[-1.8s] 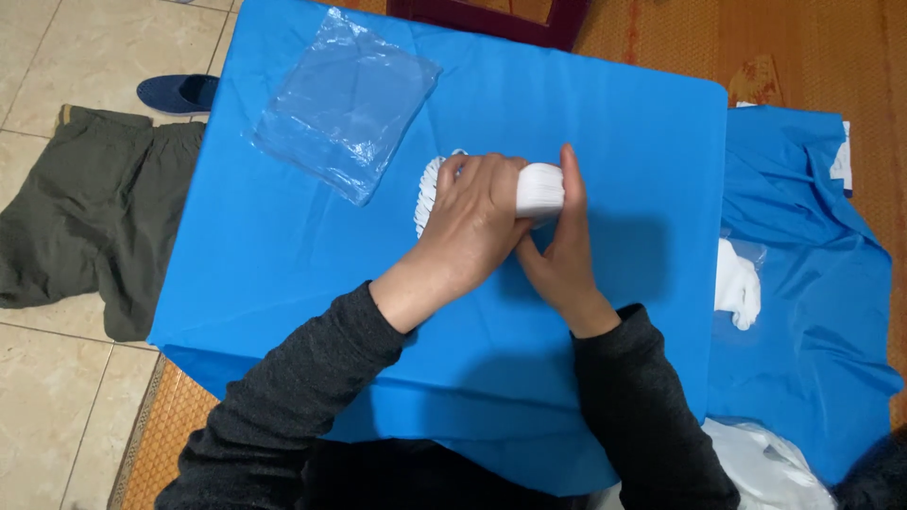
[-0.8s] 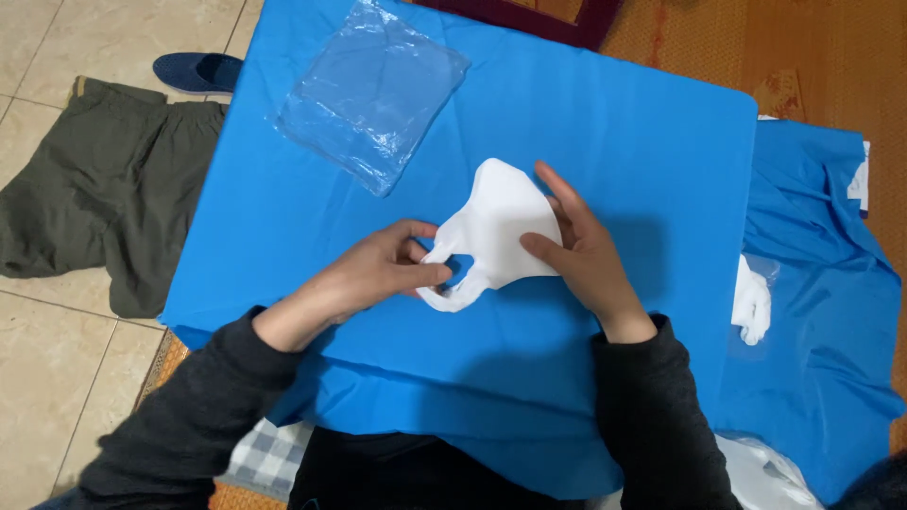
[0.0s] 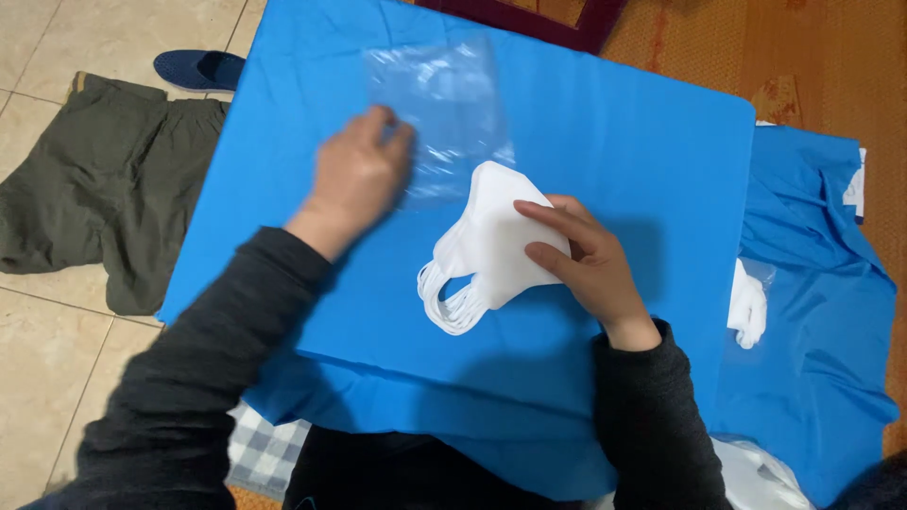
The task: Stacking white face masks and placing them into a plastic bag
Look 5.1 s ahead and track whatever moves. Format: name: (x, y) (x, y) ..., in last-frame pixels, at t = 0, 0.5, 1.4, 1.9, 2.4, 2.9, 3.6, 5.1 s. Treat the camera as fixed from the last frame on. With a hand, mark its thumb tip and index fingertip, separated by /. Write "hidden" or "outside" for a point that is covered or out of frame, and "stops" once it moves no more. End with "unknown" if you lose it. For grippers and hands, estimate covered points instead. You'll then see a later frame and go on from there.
stack of white face masks: (496, 241) (488, 248) (488, 232) (477, 219) (488, 206) (501, 190) (490, 158) (507, 127)
clear plastic bag: (439, 120) (498, 133) (503, 123) (500, 120) (502, 115) (504, 116) (503, 109) (506, 129)
left hand: (404, 141)/(404, 141) (463, 160)/(458, 151) (484, 202)/(462, 177) (479, 188)/(472, 188) (475, 194)/(474, 181) (460, 194)/(468, 177) (466, 182)/(469, 158) (449, 167)/(454, 132)
right hand: (527, 249)/(523, 204) (518, 247)/(501, 218) (522, 229)/(519, 196) (516, 245)/(500, 186) (510, 219)/(506, 169) (528, 210)/(482, 173) (522, 171)/(477, 128) (524, 187)/(501, 148)

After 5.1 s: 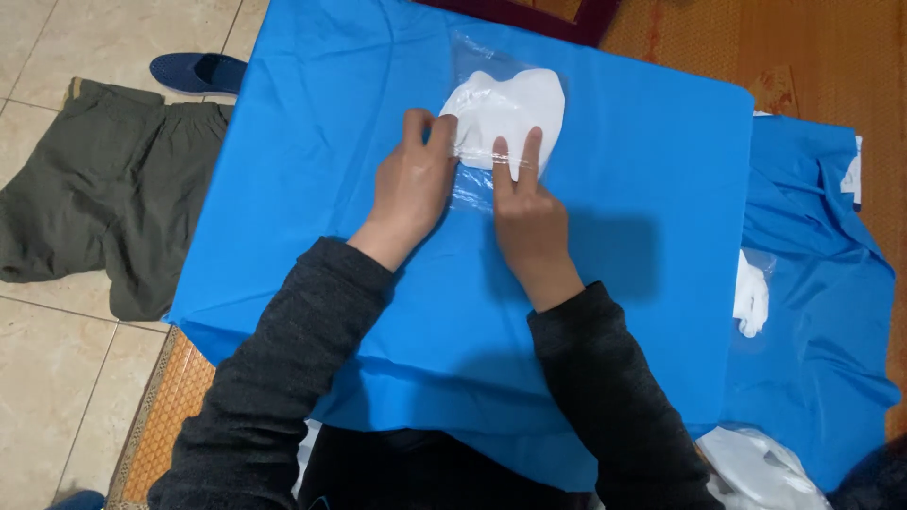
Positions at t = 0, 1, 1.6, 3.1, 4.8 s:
stack of white face masks: (505, 119) (508, 121) (506, 126) (506, 126) (756, 343)
clear plastic bag: (503, 122) (507, 120) (507, 125) (498, 145) (742, 339)
left hand: (447, 162)/(451, 126) (476, 159)/(496, 119) (460, 182)/(456, 145) (458, 249)/(453, 182) (502, 390)/(511, 298)
right hand: (522, 180)/(498, 141) (504, 181)/(495, 144) (483, 218)/(471, 188) (557, 242)/(538, 213) (749, 389)/(772, 395)

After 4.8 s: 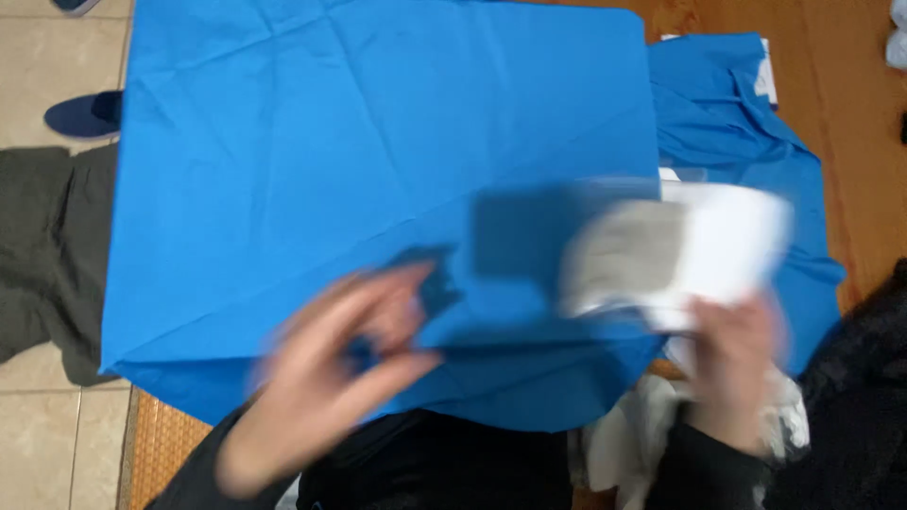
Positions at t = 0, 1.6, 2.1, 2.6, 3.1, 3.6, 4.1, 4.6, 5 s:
stack of white face masks: (689, 212) (689, 212) (698, 212) (739, 152) (588, 237) (426, 194) (427, 181) (555, 112) (592, 86)
clear plastic bag: (691, 210) (691, 210) (705, 215) (752, 150) (602, 230) (413, 189) (419, 165) (331, 141) (276, 124)
right hand: (691, 303)/(711, 303) (682, 243)/(690, 261) (731, 224)/(729, 222) (782, 142)/(786, 148) (739, 167)/(708, 160) (510, 182)/(478, 151) (474, 186)/(471, 149) (593, 119)/(604, 92) (630, 96)/(660, 65)

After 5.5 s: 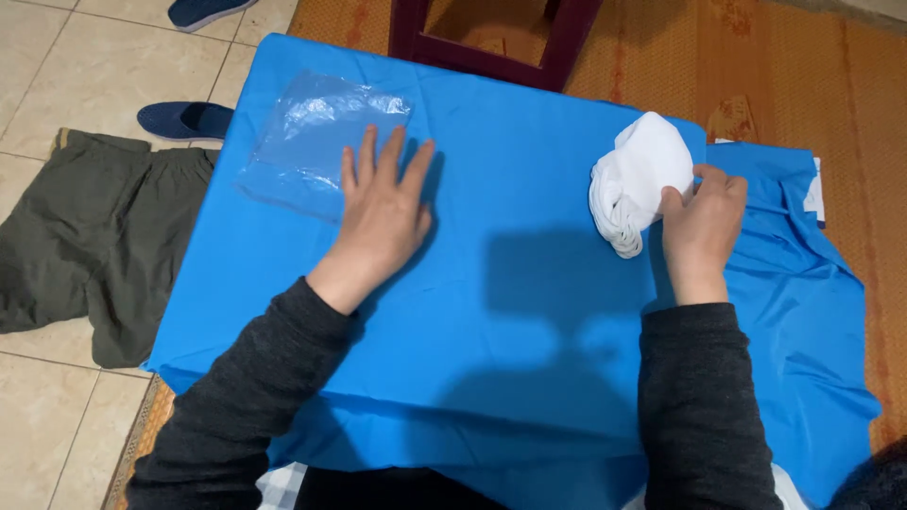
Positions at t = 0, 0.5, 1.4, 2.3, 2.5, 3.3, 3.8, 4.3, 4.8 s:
white face mask: (652, 159) (662, 161) (509, 197) (513, 199) (513, 199) (513, 199) (513, 199) (513, 199) hidden
white face mask: hidden hidden hidden (652, 162) (651, 162) (650, 164) (660, 160) (533, 182) (518, 194)
left hand: (419, 207)/(428, 144) (434, 206)/(442, 169) (442, 197)/(454, 179) (456, 200)/(454, 170) (453, 200)/(454, 178) (451, 200)/(453, 179) (459, 198)/(457, 172) (474, 215)/(464, 151) (451, 199)/(459, 177)
right hand: (672, 194)/(699, 170) (687, 190)/(691, 186) (541, 227)/(535, 206) (662, 197)/(699, 172) (663, 198)/(699, 173) (685, 197)/(695, 171) (704, 185)/(701, 178) (574, 211)/(582, 180) (557, 215)/(557, 187)

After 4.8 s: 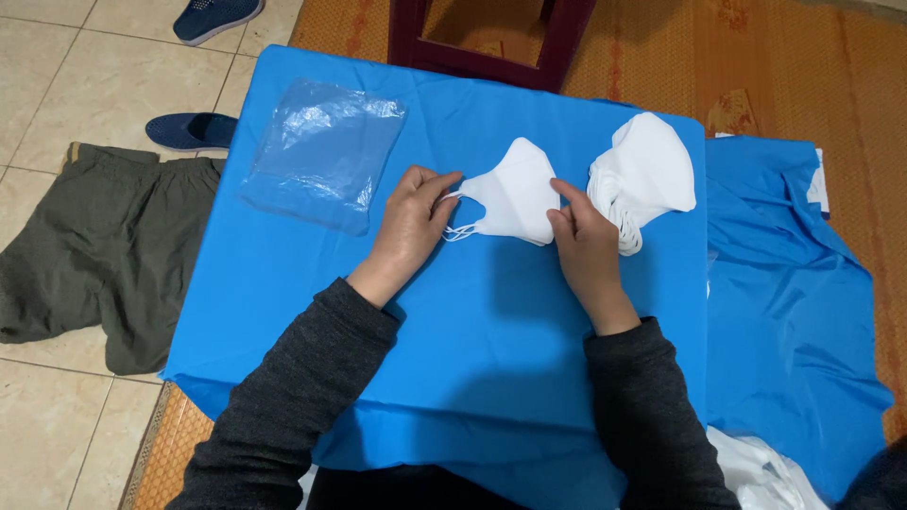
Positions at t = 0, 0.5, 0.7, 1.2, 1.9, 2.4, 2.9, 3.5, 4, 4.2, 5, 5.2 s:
white face mask: hidden hidden hidden (653, 156) (596, 165) (518, 189) (513, 193) (516, 191) (516, 191) (516, 191) hidden hidden
white face mask: hidden hidden hidden hidden hidden hidden hidden (650, 158) (651, 157) (655, 154) (528, 186) (524, 184)
left hand: (450, 199)/(458, 177) (446, 203)/(455, 186) (454, 203)/(454, 183) (455, 200)/(456, 182) (483, 215)/(462, 148) (452, 194)/(460, 165) (451, 203)/(459, 184) (460, 200)/(461, 181) (462, 200)/(465, 184) (465, 198)/(465, 177) (477, 211)/(474, 160) (470, 205)/(469, 161)
right hand: (557, 212)/(556, 183) (553, 216)/(548, 200) (633, 187)/(635, 181) (661, 201)/(703, 174) (617, 204)/(624, 193) (555, 222)/(559, 186) (554, 220)/(551, 202) (657, 194)/(699, 176) (667, 191)/(693, 175) (691, 184)/(693, 181) (567, 217)/(580, 185) (562, 220)/(578, 175)

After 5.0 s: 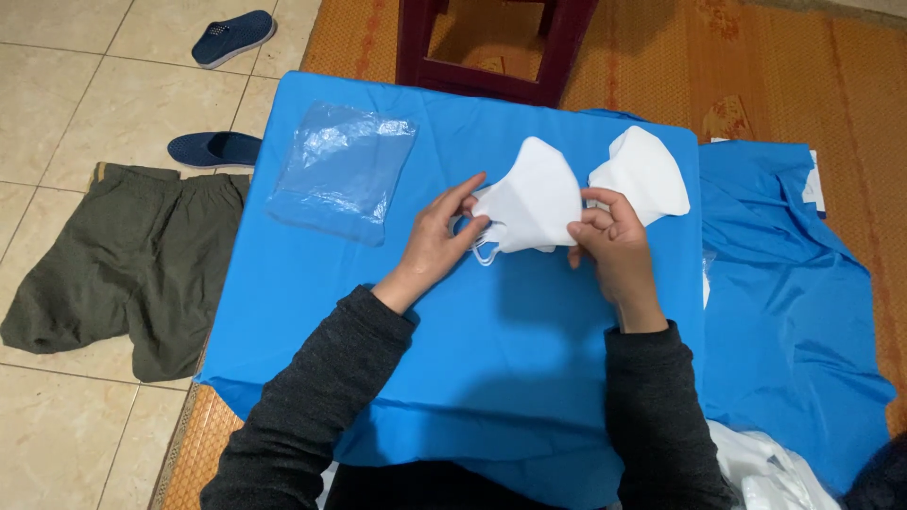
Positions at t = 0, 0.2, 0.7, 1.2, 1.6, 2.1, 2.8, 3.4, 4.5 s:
white face mask: hidden hidden hidden hidden hidden (648, 163) (644, 165) (644, 167) (523, 197)
left hand: (485, 221)/(481, 174) (478, 215)/(477, 174) (468, 212)/(473, 188) (462, 208)/(470, 189) (459, 216)/(466, 191) (462, 206)/(463, 180) stops
right hand: (570, 224)/(582, 194) (566, 228)/(580, 185) (568, 226)/(567, 194) (562, 228)/(558, 199) (562, 225)/(558, 201) (652, 203)/(699, 174) (670, 200)/(683, 175) (678, 205)/(682, 173) (562, 223)/(564, 191)

